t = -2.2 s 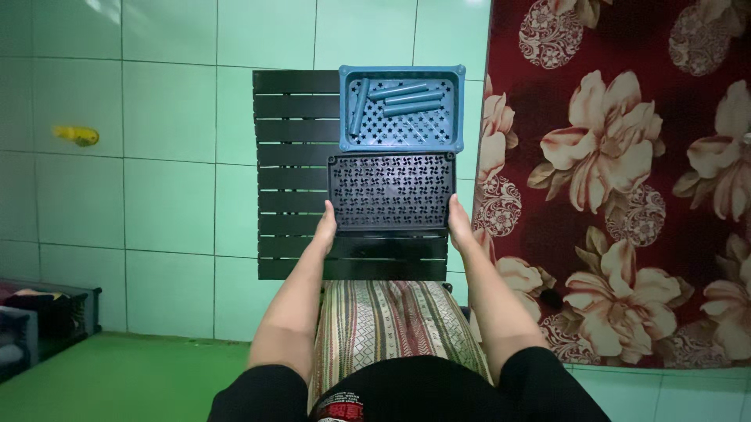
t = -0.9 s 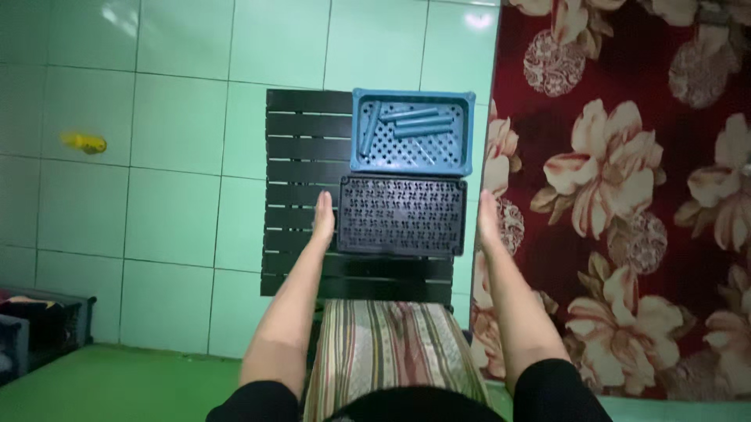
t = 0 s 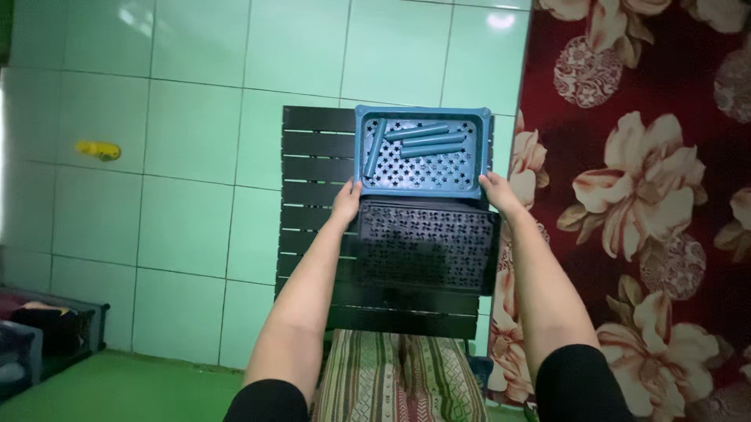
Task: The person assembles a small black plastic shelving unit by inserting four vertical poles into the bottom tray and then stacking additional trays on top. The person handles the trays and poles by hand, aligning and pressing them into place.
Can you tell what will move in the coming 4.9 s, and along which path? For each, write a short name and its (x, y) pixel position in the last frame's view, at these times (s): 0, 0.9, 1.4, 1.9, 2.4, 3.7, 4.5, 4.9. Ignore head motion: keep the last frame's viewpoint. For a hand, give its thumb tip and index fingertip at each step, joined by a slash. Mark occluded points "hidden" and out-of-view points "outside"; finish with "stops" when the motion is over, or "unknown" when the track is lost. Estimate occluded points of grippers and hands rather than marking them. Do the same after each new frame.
black perforated plastic tray: (426, 247) (426, 247) (426, 247) (424, 240) (376, 233) (374, 255) stops
blue plastic basket with poles: (422, 152) (369, 144) stops
left hand: (359, 181)/(353, 176) (309, 179)/(306, 174) (361, 234)/(356, 227) (357, 239)/(363, 237) (314, 248)/(332, 238) (359, 280)/(328, 248) stops
right hand: (476, 174)/(472, 180) (427, 162)/(431, 166) (519, 211)/(534, 204) (479, 235)/(474, 233) (433, 225)/(430, 221) (379, 275)/(401, 245) (386, 279)/(405, 249) (387, 278)/(407, 248)

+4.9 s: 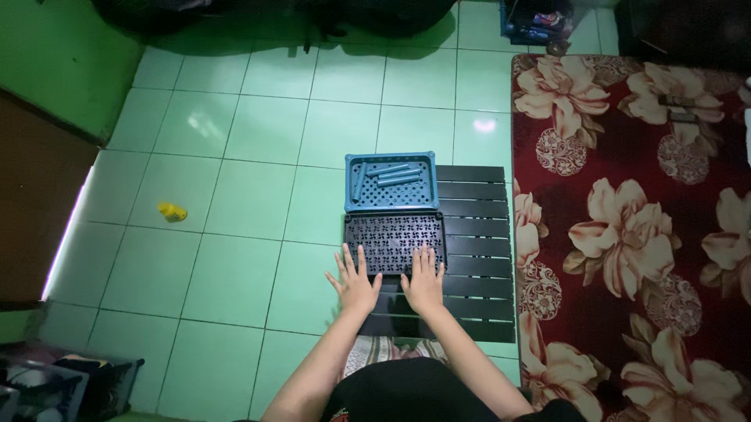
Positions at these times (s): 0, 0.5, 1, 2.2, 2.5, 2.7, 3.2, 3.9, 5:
black perforated plastic tray: (394, 243) (394, 243) (394, 243) (394, 243) (394, 243) (394, 243) (394, 243) (444, 232) (463, 233)
left hand: (380, 275)/(357, 247) (394, 276)/(372, 246) (406, 278)/(381, 253) (396, 267)/(357, 257) (378, 267)/(352, 270) (382, 264)/(372, 262) (384, 265)/(382, 254) (388, 267)/(378, 254) (401, 264)/(385, 255)
right hand: (403, 277)/(419, 250) (418, 278)/(432, 251) (433, 270)/(441, 243) (458, 257)/(475, 237) (470, 255)/(485, 244) (473, 254)/(482, 249) (481, 255)/(484, 252) (486, 251)/(488, 243) (498, 252)/(491, 254)

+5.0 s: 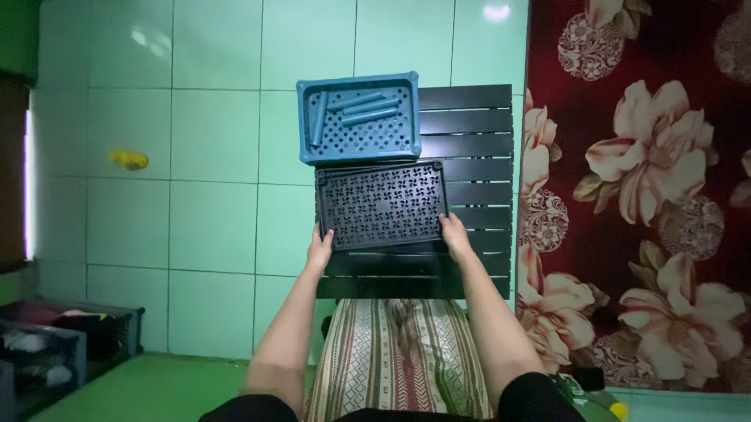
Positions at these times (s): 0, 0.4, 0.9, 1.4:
black perforated plastic tray: (383, 206) (429, 213) (450, 190) (446, 185)
left hand: (332, 229)/(318, 217) (369, 236)/(359, 223) (382, 212)/(377, 204) (377, 207)/(373, 206)
right hand: (439, 212)/(434, 211) (480, 223)/(479, 218) (498, 219)/(492, 216) (492, 215)/(484, 214)

